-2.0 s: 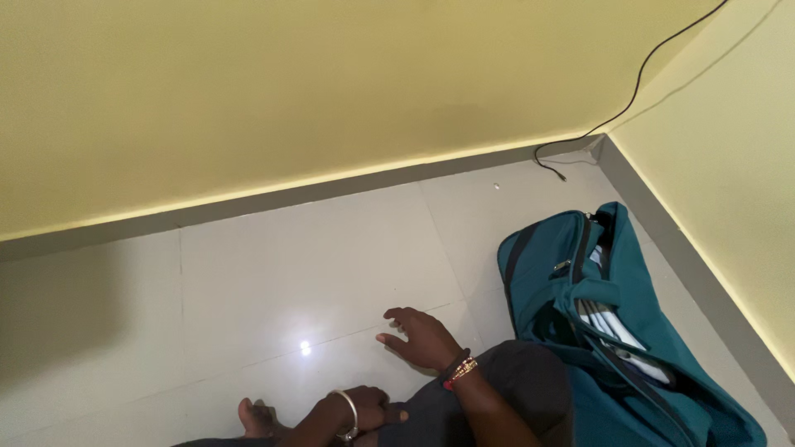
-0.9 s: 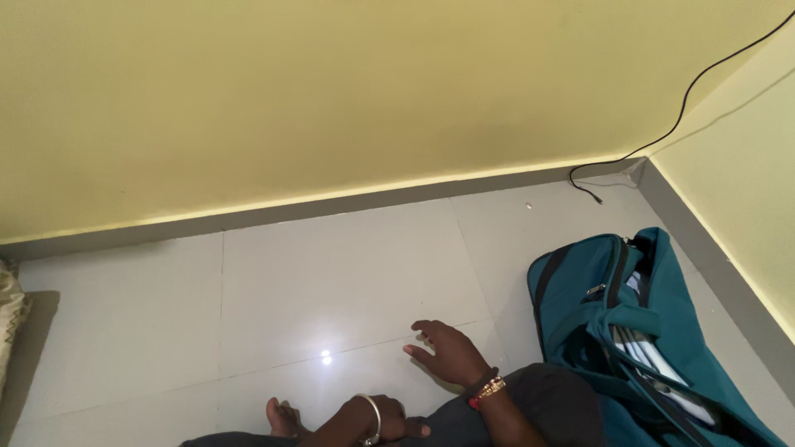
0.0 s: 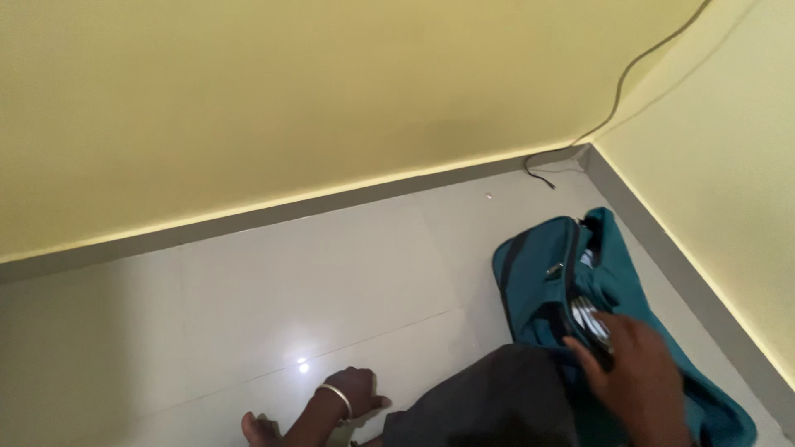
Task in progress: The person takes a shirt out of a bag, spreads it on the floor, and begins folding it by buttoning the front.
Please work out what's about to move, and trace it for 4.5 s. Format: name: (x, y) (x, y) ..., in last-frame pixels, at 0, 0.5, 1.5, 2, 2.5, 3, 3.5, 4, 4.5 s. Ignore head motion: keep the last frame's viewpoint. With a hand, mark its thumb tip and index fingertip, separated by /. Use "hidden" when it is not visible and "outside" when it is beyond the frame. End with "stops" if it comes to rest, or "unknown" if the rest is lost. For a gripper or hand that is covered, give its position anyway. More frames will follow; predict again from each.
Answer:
light blue collared shirt: (590, 317) (590, 317) (590, 317) (618, 305) (679, 320) (332, 397) (330, 366) (348, 335) (354, 316)
teal duffel bag: (602, 325) (621, 346) (637, 341) (575, 290) stops
left hand: (389, 403)/(363, 395) (377, 397)/(357, 386) (377, 392)/(358, 382) (375, 389)/(358, 380) (373, 375)/(356, 363) (342, 363)/(348, 368) (324, 369)/(336, 332) (333, 329)/(332, 306) (326, 339)/(302, 336)
right hand: (569, 346)/(597, 316) (763, 296)/(746, 318) (652, 329)/(669, 286) (626, 336)/(623, 302) (526, 317)/(524, 294) (324, 437)/(318, 414) (441, 317)/(449, 292) (423, 316)/(427, 311) (385, 326)/(410, 310)

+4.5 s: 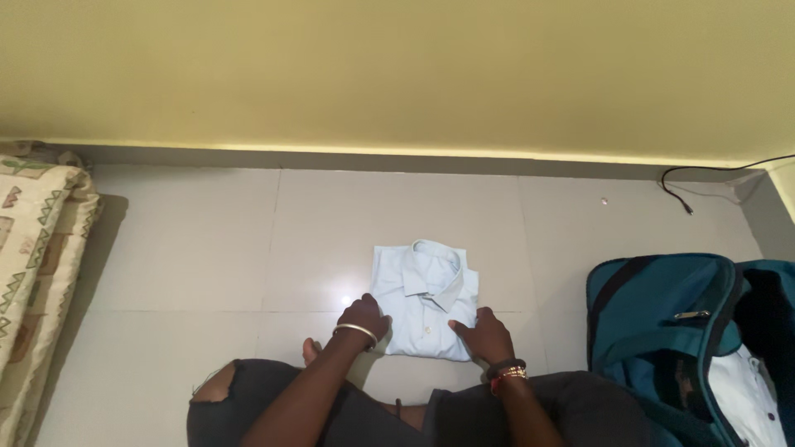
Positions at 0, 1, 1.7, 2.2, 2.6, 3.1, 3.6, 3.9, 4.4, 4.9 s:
light blue collared shirt: (425, 303) (426, 303) (428, 259) (431, 288) (426, 284) (427, 278) (426, 304) (421, 305) (419, 304) (410, 324)
left hand: (390, 317)/(368, 307) (390, 314)/(374, 307) (395, 277)/(376, 284) (402, 307)/(389, 310) (411, 297)/(396, 320) (414, 315)/(408, 304) (392, 276)/(383, 299) (391, 378)/(376, 377) (392, 366)/(404, 341) (364, 274)/(335, 251)
right hand: (451, 322)/(479, 314) (457, 328)/(474, 334) (464, 296)/(464, 296) (457, 303)/(472, 318) (464, 297)/(467, 312) (463, 312)/(465, 313) (466, 301)/(477, 289) (441, 384)/(436, 341) (399, 362)/(406, 335) (453, 290)/(464, 281)

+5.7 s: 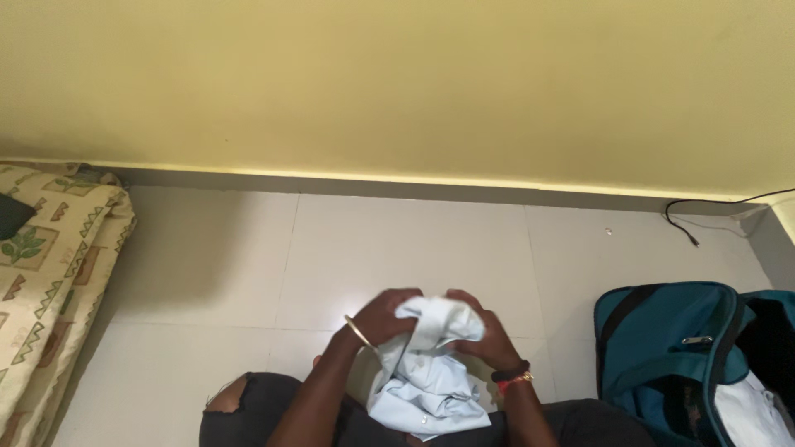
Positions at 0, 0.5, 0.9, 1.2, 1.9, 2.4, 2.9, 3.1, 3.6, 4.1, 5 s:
light blue collared shirt: (429, 370) (432, 368) (438, 376) (444, 378) (418, 295) (419, 296) (420, 302) (416, 318) (415, 327) (426, 285) (424, 318)
left hand: (420, 326)/(425, 315) (380, 332)/(378, 319) (382, 384)/(374, 320) (384, 351)/(382, 327) (387, 303)/(362, 307) (393, 290)/(399, 279) (355, 302)/(336, 284) (334, 347)/(328, 338) (362, 328)/(343, 287) (379, 271)/(347, 235) (372, 370)/(356, 343)
right hand: (454, 346)/(451, 309) (501, 403)/(484, 362) (505, 378)/(498, 360) (538, 403)/(533, 384) (463, 327)/(483, 311) (457, 311)/(445, 293) (488, 316)/(495, 323) (486, 397)/(492, 386) (452, 337)/(477, 308) (489, 289)/(522, 274) (478, 351)/(484, 368)

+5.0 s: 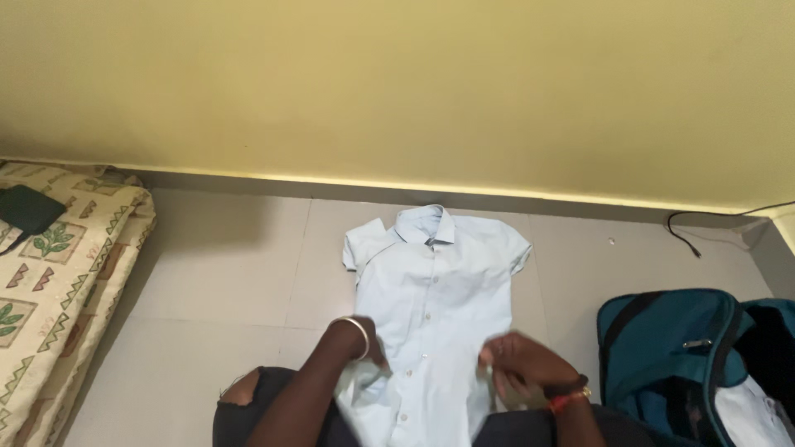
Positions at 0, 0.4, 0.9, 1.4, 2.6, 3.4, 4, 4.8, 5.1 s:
light blue collared shirt: (429, 320) (429, 322) (429, 337) (418, 324) (427, 310) (427, 311) (427, 337) (424, 332) (425, 323)
left hand: (378, 370)/(362, 345) (396, 394)/(396, 352) (397, 377)/(387, 359) (367, 305)/(370, 274) (395, 382)/(422, 320) (401, 362)/(406, 349) (405, 391)/(406, 385) (410, 376)/(409, 365) (412, 382)/(408, 374)
right hand: (481, 351)/(487, 369) (431, 381)/(434, 356) (472, 384)/(502, 351) (471, 315)/(501, 296) (422, 389)/(424, 361) (430, 420)/(441, 412) outside outside (425, 422)/(428, 418)

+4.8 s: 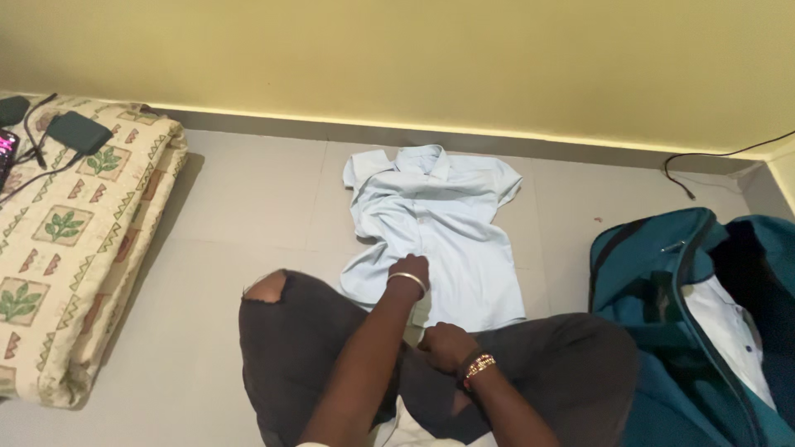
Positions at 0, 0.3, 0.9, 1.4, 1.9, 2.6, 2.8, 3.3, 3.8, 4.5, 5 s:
right hand: (428, 358)/(422, 352) (434, 305)/(436, 305) (430, 284)/(435, 282) (431, 279)/(437, 280) (434, 281)/(434, 286) (435, 278)/(435, 280) (434, 277)/(436, 277) (441, 281)/(434, 271) (436, 271)/(436, 265) (432, 285)/(430, 266) (432, 282)/(430, 266)

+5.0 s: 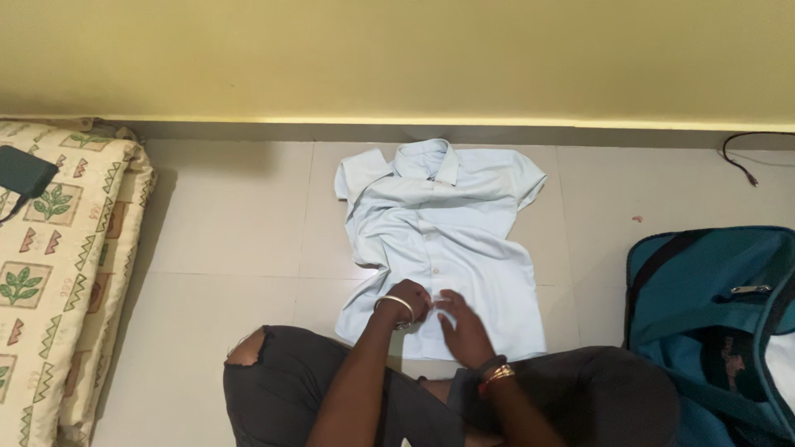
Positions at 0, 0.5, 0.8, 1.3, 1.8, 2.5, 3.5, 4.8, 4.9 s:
left hand: (430, 307)/(427, 307) (407, 297)/(387, 259) (406, 334)/(381, 284) (416, 304)/(409, 294) (433, 302)/(430, 296) (437, 282)/(438, 280) (443, 289)/(438, 281) (438, 280)/(439, 281) (438, 282)/(441, 280)
right hand: (440, 316)/(438, 295) (444, 347)/(455, 314) (447, 328)/(474, 275) (447, 308)/(466, 280) (453, 300)/(456, 292) (444, 298)/(449, 292) (447, 291)/(450, 294) (452, 289)/(452, 289) (454, 289)/(452, 290)

